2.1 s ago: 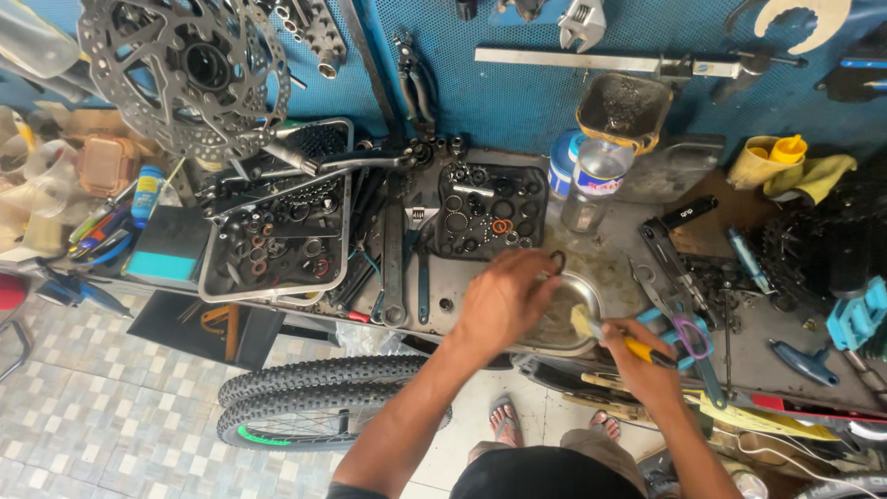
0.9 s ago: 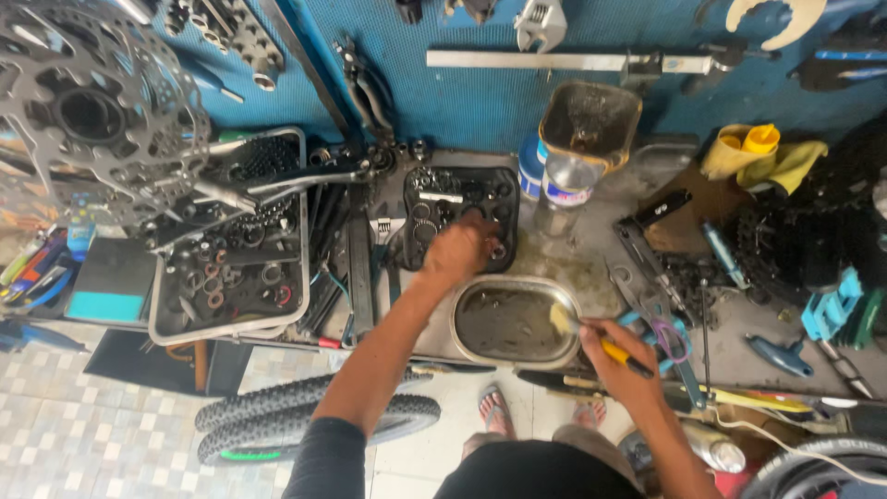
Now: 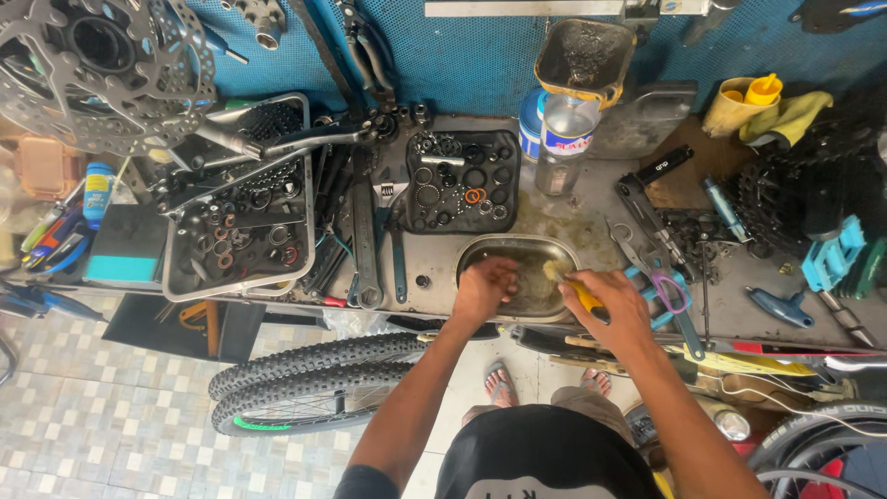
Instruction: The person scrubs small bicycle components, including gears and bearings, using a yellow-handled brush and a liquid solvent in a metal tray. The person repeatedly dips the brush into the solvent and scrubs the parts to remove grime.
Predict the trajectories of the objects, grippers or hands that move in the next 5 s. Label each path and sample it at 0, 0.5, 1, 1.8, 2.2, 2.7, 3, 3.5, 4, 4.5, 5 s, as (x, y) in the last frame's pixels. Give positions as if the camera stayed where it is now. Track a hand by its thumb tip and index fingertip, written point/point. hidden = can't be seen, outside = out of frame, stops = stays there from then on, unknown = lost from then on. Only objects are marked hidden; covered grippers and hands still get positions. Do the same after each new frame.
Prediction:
yellow-handled brush: (578, 291) (561, 283) (554, 285) (579, 296) (572, 284) (570, 287) (575, 294) (574, 291) (561, 277) (561, 271) (557, 297)
left hand: (508, 280)/(514, 269) (508, 268)/(509, 252) (509, 262)/(510, 248) (513, 265)/(515, 246) (507, 260)/(512, 242) (510, 263)/(514, 246) (509, 260)/(507, 245) (501, 257)/(503, 242) stops
right hand: (562, 295)/(569, 280) (540, 277)/(547, 274) (534, 276)/(548, 273) (561, 296)/(573, 283) (545, 275)/(547, 262) (551, 283)/(554, 267) (560, 295)/(566, 286) (560, 292)/(567, 284) (535, 273)/(540, 258) (539, 257)/(543, 263) (544, 301)/(555, 277)

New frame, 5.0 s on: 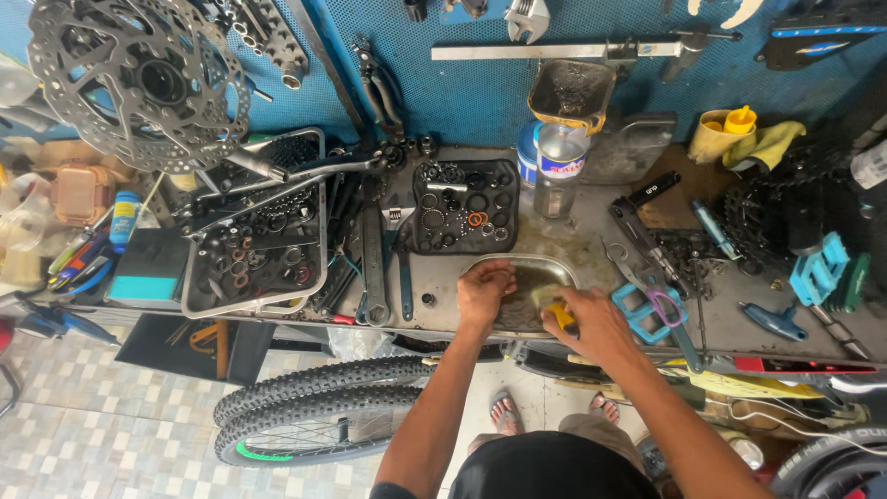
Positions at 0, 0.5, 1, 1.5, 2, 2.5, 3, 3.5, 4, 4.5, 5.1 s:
yellow-handled brush: (557, 312) (548, 296) (559, 280) (566, 309) (543, 295) (552, 283) (565, 307) (577, 289) (578, 290) (593, 317) (591, 315)
small metal nut: hidden hidden hidden hidden hidden hidden hidden (519, 283) (515, 285) (523, 288) (485, 192)
left hand: (504, 274)/(507, 262) (508, 272)/(506, 253) (513, 272)/(511, 258) (514, 273)/(513, 264) (512, 274)/(514, 261) (513, 274)/(514, 260) (518, 281)/(522, 272) (516, 284)/(511, 259) (510, 284)/(508, 265) (527, 284)/(533, 272) (482, 190)/(484, 185)
right hand: (545, 315)/(555, 293) (534, 291)/(539, 276) (540, 278)/(549, 276) (552, 314)/(563, 297) (528, 288)/(537, 281) (537, 272)/(549, 278) (553, 313)/(557, 290) (556, 283)/(556, 282) (562, 285)/(564, 281) (573, 311)/(575, 299) (575, 313)/(577, 299)

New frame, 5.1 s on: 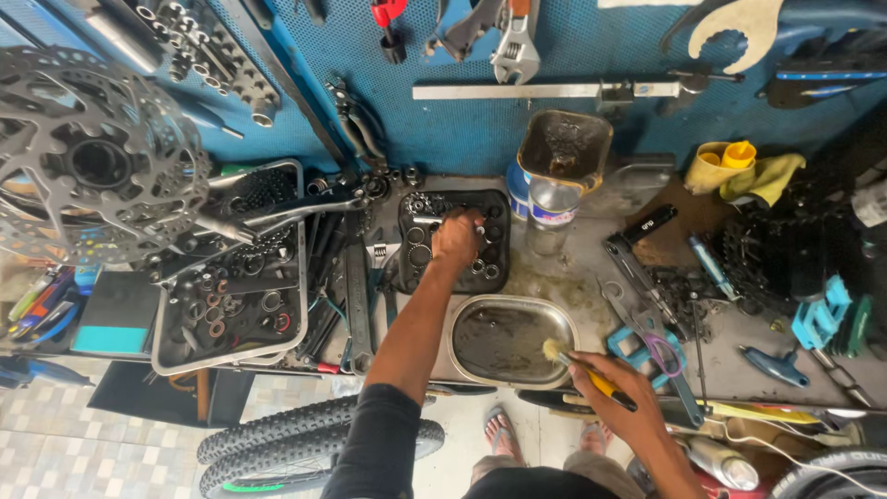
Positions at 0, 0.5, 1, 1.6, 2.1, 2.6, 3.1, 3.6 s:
yellow-handled brush: (592, 376) (585, 369) (578, 380) (579, 387) (589, 376) (615, 333) (577, 364) (570, 369)
left hand: (476, 227)/(478, 221) (497, 338)/(500, 328) (481, 323)/(487, 314) (477, 339)/(476, 328) (478, 333)/(488, 313) (487, 339)/(491, 333) (514, 339)/(520, 320) (518, 339)/(518, 314)
right hand: (575, 374)/(577, 356) (565, 369)/(568, 348) (562, 383)/(565, 363) (562, 390)/(565, 370) (570, 379)/(571, 359) (593, 332)/(592, 316) (554, 357)/(550, 347) (555, 365)/(558, 352)

